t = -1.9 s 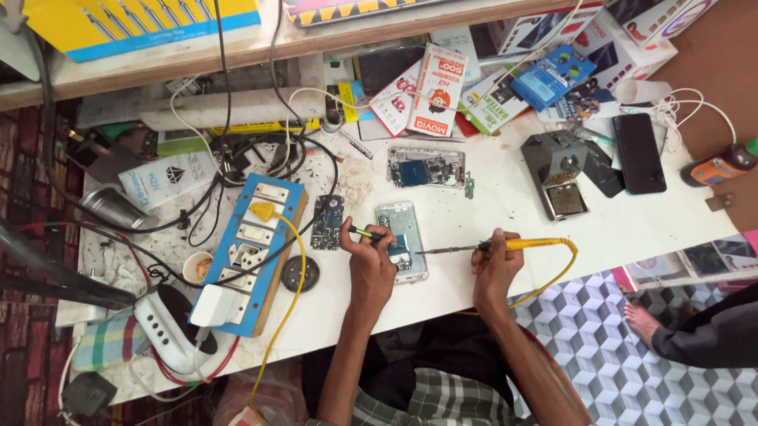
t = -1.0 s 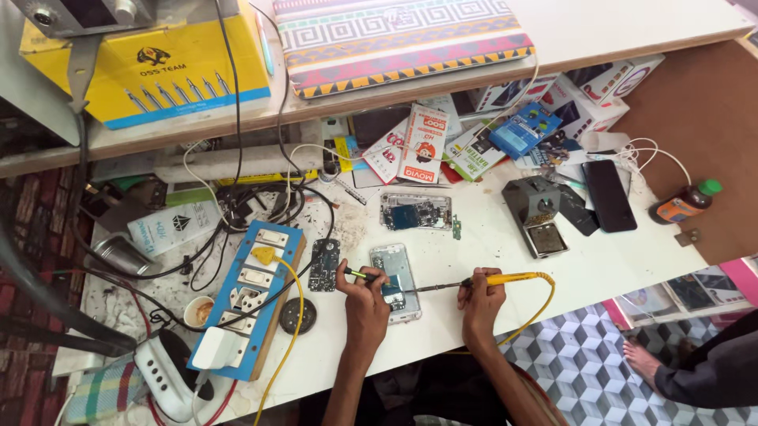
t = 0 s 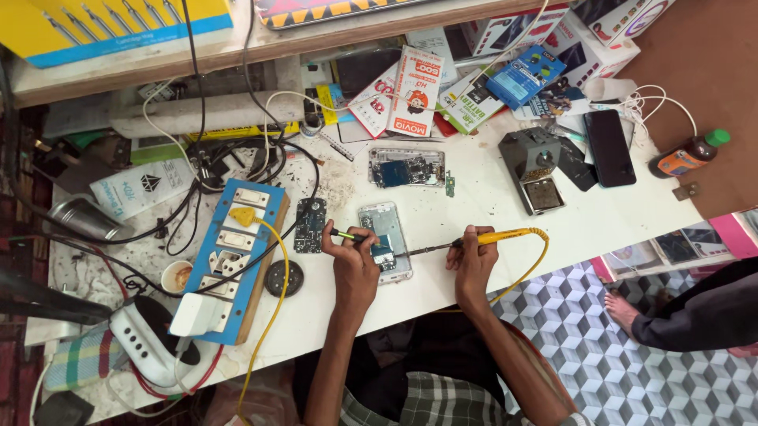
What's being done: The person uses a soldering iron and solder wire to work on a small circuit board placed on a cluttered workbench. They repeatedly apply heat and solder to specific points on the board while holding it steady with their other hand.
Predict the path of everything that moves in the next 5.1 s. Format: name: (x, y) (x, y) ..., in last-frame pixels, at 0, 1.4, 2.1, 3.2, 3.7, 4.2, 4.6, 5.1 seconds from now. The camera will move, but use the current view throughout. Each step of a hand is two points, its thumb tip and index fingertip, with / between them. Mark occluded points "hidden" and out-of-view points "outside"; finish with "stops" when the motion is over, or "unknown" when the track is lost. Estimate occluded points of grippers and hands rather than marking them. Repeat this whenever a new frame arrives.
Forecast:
green and black screwdriver: (349, 235) (353, 238) (334, 236) (341, 238) (341, 241) (340, 242) (345, 241) (355, 239)
left hand: (367, 241)/(338, 221) (370, 241)/(341, 221) (351, 235)/(320, 221) (359, 244)/(334, 224) (358, 241)/(331, 225) (356, 243)/(331, 226) (362, 243)/(338, 224) (367, 244)/(346, 224)

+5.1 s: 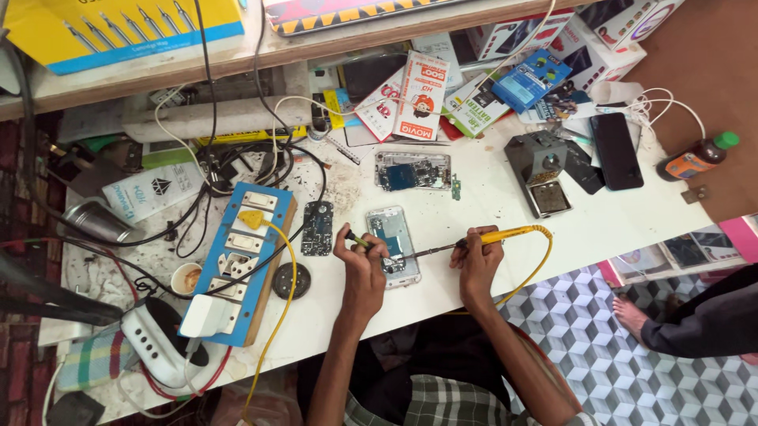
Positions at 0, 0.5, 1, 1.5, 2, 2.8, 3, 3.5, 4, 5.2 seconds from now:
left hand: (374, 246)/(353, 227) (367, 243)/(347, 225) (364, 243)/(344, 225) (365, 250)/(347, 230) (368, 257)/(352, 236) (366, 258)/(344, 238) stops

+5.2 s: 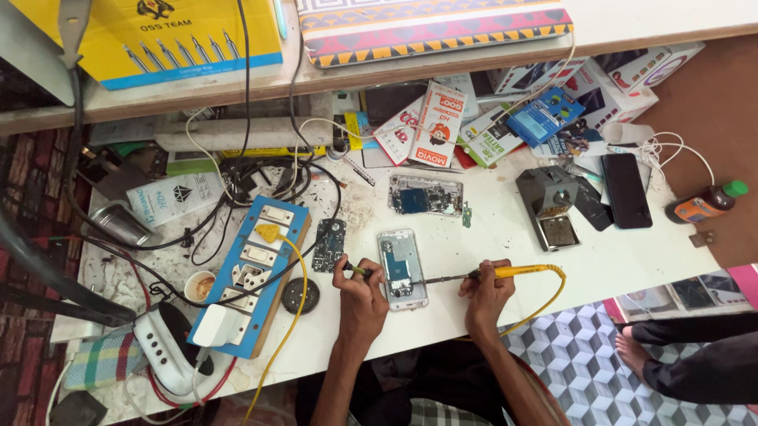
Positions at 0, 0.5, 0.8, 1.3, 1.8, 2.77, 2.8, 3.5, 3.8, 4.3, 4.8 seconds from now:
yellow soldering iron: (489, 273) (484, 281) (482, 284) (493, 277) (492, 279) (483, 288) (482, 290) (496, 280) (496, 279) (490, 277) (496, 280)
left hand: (374, 273)/(354, 261) (373, 274)/(355, 263) (375, 274)/(356, 264) (374, 275)/(355, 263) (377, 276)/(356, 261) (378, 276)/(356, 262) (379, 277)/(357, 262) (381, 276)/(360, 263) (380, 276)/(364, 268) stops
right hand: (487, 261)/(484, 271) (482, 268)/(481, 276) (478, 272)/(479, 279) (495, 266)/(492, 273) (493, 267)/(491, 275) (475, 272)/(478, 283) (472, 272)/(476, 284) (498, 265)/(493, 275) stops

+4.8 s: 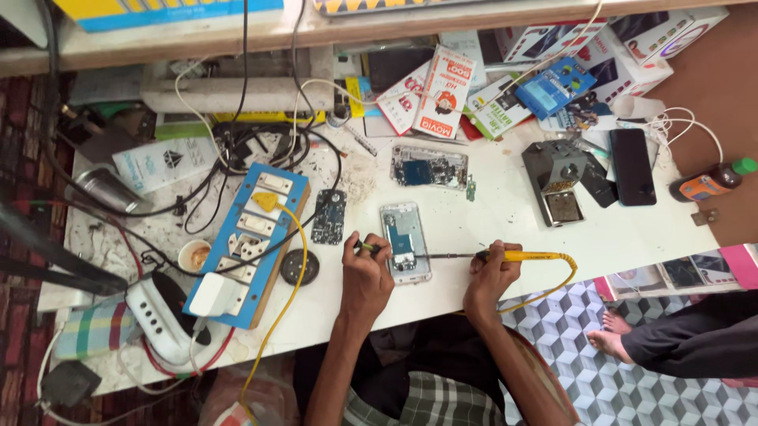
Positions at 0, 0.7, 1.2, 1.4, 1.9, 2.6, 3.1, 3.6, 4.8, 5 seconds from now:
left hand: (381, 251)/(366, 240) (376, 251)/(356, 233) (374, 249)/(360, 243) (373, 252)/(377, 248) (377, 251)/(380, 249) (378, 251)/(362, 239) (377, 253)/(364, 245) (379, 254)/(373, 253) (377, 258)/(378, 256) (378, 253)/(361, 240)
right hand: (499, 240)/(494, 249) (494, 237)/(486, 249) (492, 234)/(482, 246) (493, 233)/(482, 246) (496, 235)/(486, 248) (491, 239)/(482, 251) stops

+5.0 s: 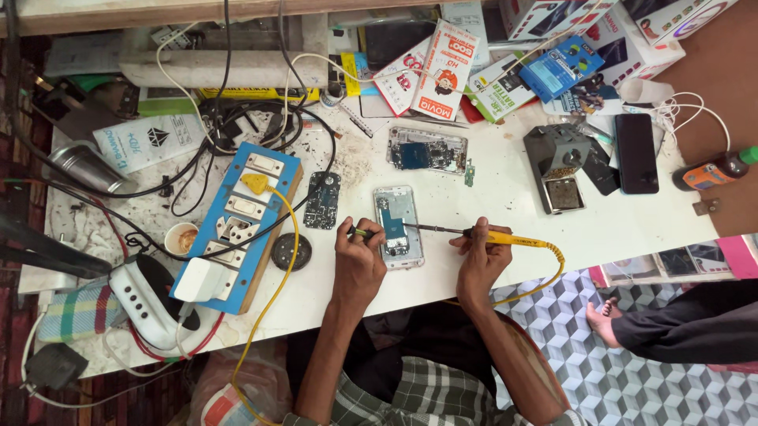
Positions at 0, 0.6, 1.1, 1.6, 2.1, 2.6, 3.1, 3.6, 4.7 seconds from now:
green and black screwdriver: (361, 233) (352, 220) (349, 221) (357, 219) (358, 224) (360, 226) (360, 225) (345, 217) (344, 215)
left hand: (373, 237)/(355, 223) (369, 222)/(344, 202) (363, 223)/(342, 202) (373, 223)/(353, 202) (370, 231)/(351, 208) (370, 235)/(356, 214) (376, 228)/(361, 222) (362, 218)/(339, 195) (361, 214)/(332, 195)

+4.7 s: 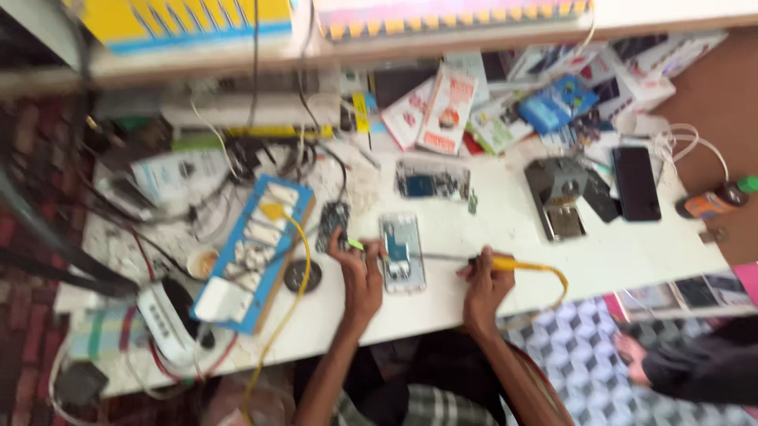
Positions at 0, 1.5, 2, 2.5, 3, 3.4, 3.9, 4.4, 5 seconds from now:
green and black screwdriver: (356, 245) (357, 258) (363, 265) (363, 242) (371, 242) (374, 244) stops
left hand: (372, 244)/(345, 226) (367, 253)/(338, 241) (372, 260)/(344, 250) (378, 242)/(356, 223) (384, 245)/(365, 224) (385, 250)/(368, 227) (387, 250)/(368, 229) stops

